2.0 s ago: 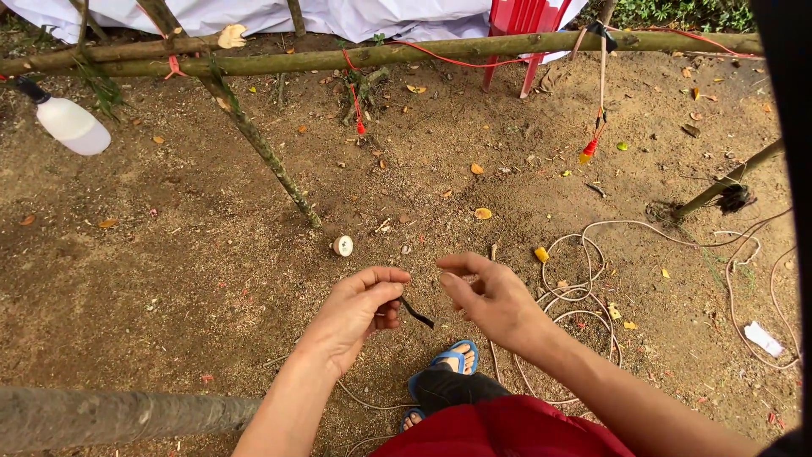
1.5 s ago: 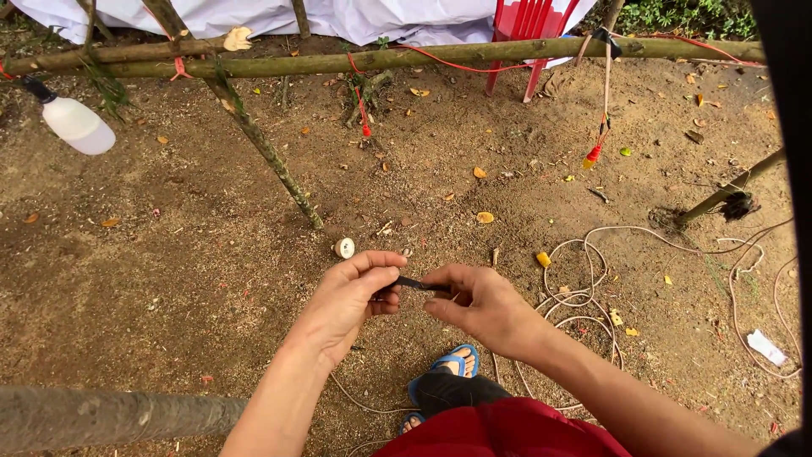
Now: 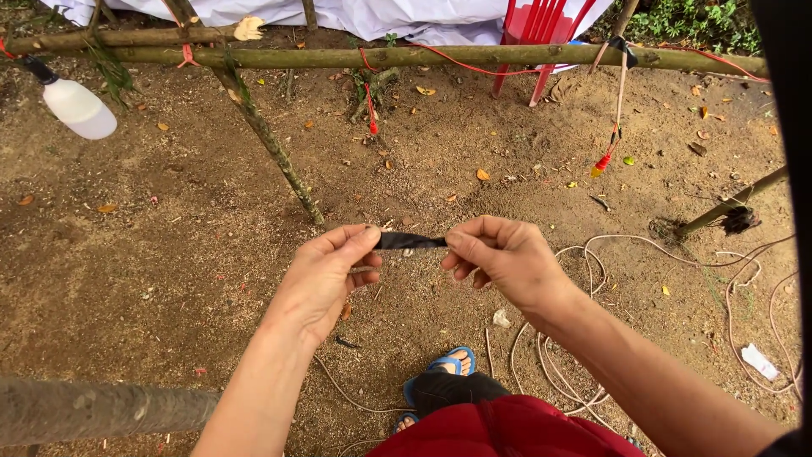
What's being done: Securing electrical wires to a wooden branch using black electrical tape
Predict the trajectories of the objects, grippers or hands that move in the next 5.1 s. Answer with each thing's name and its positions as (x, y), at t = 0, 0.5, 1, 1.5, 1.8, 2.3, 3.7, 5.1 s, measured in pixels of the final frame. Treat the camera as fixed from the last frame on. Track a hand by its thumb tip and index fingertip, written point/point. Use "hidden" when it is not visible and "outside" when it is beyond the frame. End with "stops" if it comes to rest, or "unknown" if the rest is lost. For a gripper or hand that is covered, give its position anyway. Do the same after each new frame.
strip of black electrical tape: (410, 241) (412, 186) (403, 198) (403, 196) (408, 209) (413, 223) (413, 235) (398, 228)
left hand: (376, 233)/(383, 232) (372, 175)/(381, 179) (393, 196)/(394, 164) (406, 195)/(404, 183) (408, 203)/(408, 196) (414, 215)/(412, 211) (414, 216)/(421, 215) (391, 217)/(372, 182)
right hand: (450, 236)/(446, 242) (455, 174)/(445, 186) (424, 193)/(426, 188) (413, 185)/(414, 181) (414, 195)/(418, 194) (420, 206)/(420, 208) (420, 213)/(421, 215) (402, 211)/(400, 207)

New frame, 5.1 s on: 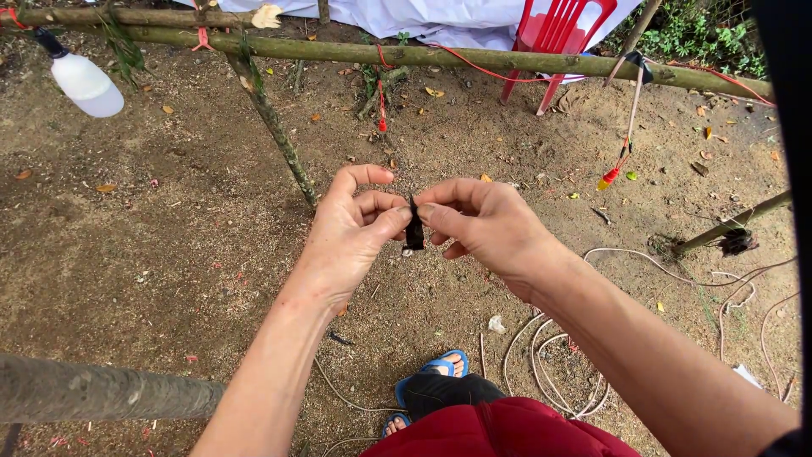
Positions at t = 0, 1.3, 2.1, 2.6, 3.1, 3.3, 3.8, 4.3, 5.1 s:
strip of black electrical tape: (415, 226) (420, 202) (401, 216) (409, 212) (421, 208) (431, 200) (448, 193) (432, 201) (440, 192)
left hand: (409, 215)/(391, 178) (395, 189)/(374, 150) (387, 189)/(369, 156) (392, 183)/(374, 164) (419, 193)/(395, 163) (426, 194)/(403, 162) (428, 192)/(414, 167) (422, 198)/(414, 150) (431, 184)/(416, 152)
right hand: (422, 209)/(418, 205) (422, 190)/(416, 192) (398, 187)/(395, 197) (410, 181)/(406, 187) (432, 182)/(427, 188) (440, 186)/(439, 190) (452, 189)/(450, 192) (438, 196)/(433, 198) (452, 163)/(450, 171)

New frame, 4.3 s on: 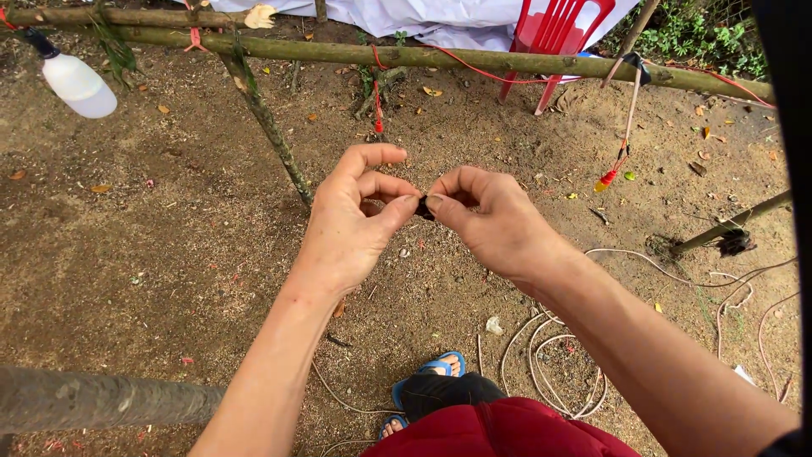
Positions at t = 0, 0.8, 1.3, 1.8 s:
left hand: (413, 206)/(404, 156) (422, 192)/(408, 158) (428, 201)/(410, 166) (416, 201)/(386, 173)
right hand: (430, 203)/(425, 204) (444, 169)/(442, 177) (435, 189)/(439, 176) (434, 190)/(439, 172)

